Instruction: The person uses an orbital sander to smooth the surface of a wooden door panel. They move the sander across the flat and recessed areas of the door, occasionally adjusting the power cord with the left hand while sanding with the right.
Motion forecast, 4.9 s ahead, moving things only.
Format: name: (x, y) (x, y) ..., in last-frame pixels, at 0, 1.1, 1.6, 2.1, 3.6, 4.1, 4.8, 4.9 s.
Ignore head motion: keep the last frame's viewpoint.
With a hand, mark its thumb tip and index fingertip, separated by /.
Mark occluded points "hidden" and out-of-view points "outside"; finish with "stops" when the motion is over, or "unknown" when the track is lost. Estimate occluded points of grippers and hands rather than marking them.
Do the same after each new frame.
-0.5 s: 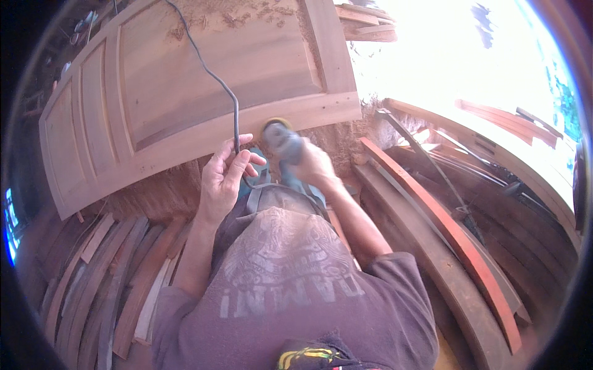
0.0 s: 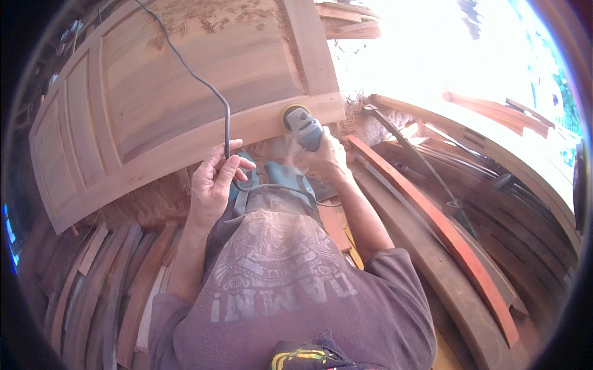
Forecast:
gray handheld sander with yellow disc: (304, 129) (265, 131) (328, 121) (362, 122) (340, 133) (294, 130) (359, 130) (345, 128)
dark gray power cord: (227, 120) (237, 120) (241, 120) (235, 120) (234, 112) (238, 106) (258, 107) (254, 112)
left hand: (235, 157)/(240, 142) (236, 157)/(241, 144) (243, 156)/(249, 143) (240, 156)/(243, 143) (239, 150)/(241, 137) (242, 142)/(245, 129) (267, 142)/(266, 130) (266, 143)/(266, 131)
right hand: (302, 149)/(318, 135) (272, 152)/(283, 135) (318, 138)/(339, 129) (348, 128)/(361, 126) (329, 151)/(342, 144) (291, 154)/(309, 141) (346, 142)/(359, 135) (336, 147)/(349, 137)

